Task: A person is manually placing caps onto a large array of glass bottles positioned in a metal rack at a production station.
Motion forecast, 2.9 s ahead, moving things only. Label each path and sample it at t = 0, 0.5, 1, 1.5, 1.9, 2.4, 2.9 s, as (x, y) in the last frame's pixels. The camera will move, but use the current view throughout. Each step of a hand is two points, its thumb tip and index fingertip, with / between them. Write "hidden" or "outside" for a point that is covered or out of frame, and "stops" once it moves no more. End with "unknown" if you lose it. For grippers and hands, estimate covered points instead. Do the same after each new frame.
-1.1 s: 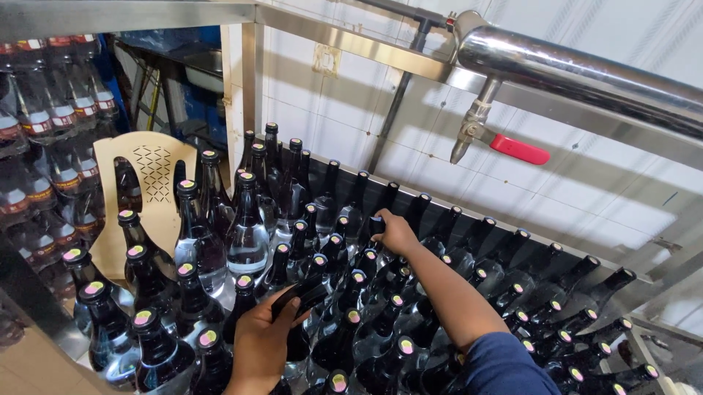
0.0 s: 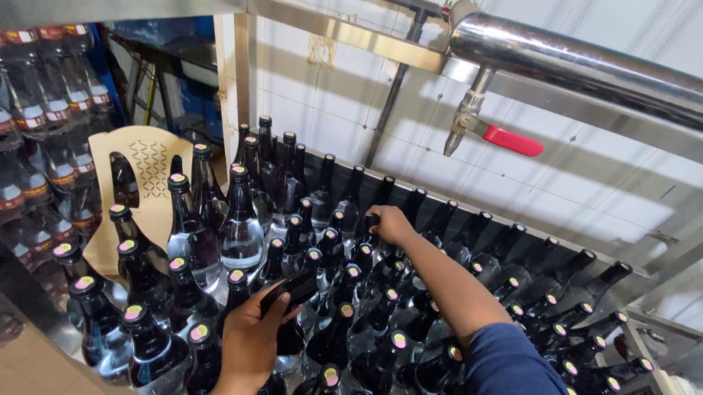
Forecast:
stack of black bottle-neck sleeves: (290, 293) (290, 293) (290, 291) (294, 291) (330, 390) outside outside
left hand: (283, 298)/(283, 283) (281, 297)/(283, 282) (283, 295)/(284, 280) (302, 294)/(300, 289) (327, 385)/(349, 367) outside outside
right hand: (370, 230)/(364, 220) (366, 241)/(375, 220) (376, 244)/(362, 208) (318, 296)/(332, 272) outside/(356, 394) outside outside

